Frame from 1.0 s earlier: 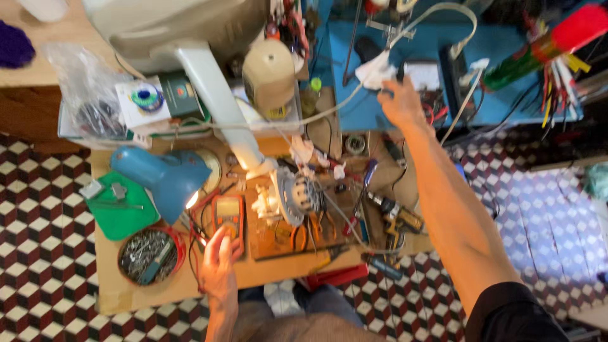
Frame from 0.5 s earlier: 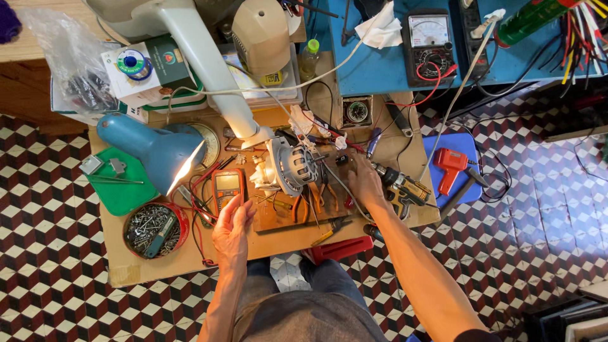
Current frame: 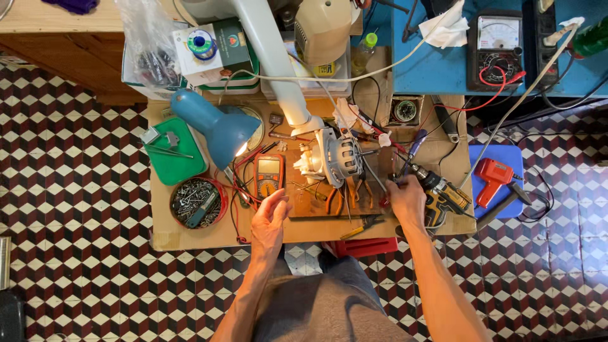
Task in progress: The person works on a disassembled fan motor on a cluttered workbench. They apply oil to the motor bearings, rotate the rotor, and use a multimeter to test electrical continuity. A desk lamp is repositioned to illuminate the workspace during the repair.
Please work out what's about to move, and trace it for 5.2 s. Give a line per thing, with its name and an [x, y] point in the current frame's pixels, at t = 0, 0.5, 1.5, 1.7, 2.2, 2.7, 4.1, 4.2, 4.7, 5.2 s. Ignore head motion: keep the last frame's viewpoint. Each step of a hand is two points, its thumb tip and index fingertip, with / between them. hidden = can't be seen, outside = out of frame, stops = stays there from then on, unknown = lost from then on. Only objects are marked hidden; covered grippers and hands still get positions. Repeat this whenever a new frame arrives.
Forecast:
blue desk lamp: [219, 129] [238, 130] [246, 117] stops
small black capacitor with wire leads: [399, 181] [390, 235] [291, 238] [290, 237] [300, 222] [303, 226] [331, 248] [333, 245] [312, 212] hidden
thin black heat-shrink tube: hidden hidden hidden hidden hidden hidden hidden hidden [405, 16] [380, 5]
left hand: [283, 203]/[283, 191] [239, 165]/[234, 104] [288, 211]/[294, 204] [296, 206]/[305, 207] [295, 211]/[298, 211] [303, 220]/[303, 218] [332, 233]/[332, 235] [331, 233]/[329, 232] [307, 198]/[302, 192] [311, 174]/[317, 178]
right hand: [390, 183]/[399, 184] [386, 237]/[388, 235] [288, 238]/[296, 238] [284, 236]/[294, 236] [301, 225]/[311, 218] [319, 218]/[310, 219] [341, 225]/[335, 228] [342, 225]/[336, 229] [401, 126]/[396, 128] [388, 17]/[392, 13]

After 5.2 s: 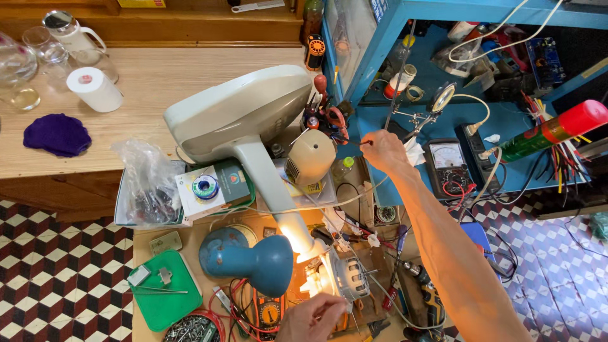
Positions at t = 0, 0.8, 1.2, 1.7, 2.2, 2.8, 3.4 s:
thin black heat-shrink tube: [356, 143] [350, 133] [346, 128] [334, 125] [336, 131] hidden hidden
red-handled scissors: [336, 122] [336, 122] [336, 122] [344, 121] [361, 107] [407, 206] [431, 316]
left hand: [338, 306]/[340, 304] [339, 123]/[338, 117] [342, 137]/[347, 123] [341, 131]/[338, 126] [341, 134]/[339, 130] [393, 162]/[396, 170] outside/[451, 315]
right hand: [362, 149]/[363, 143] [361, 146]/[363, 143] [354, 137]/[357, 139] [356, 131]/[355, 122] [373, 113]/[372, 104] [421, 249]/[422, 229] outside/[444, 336]

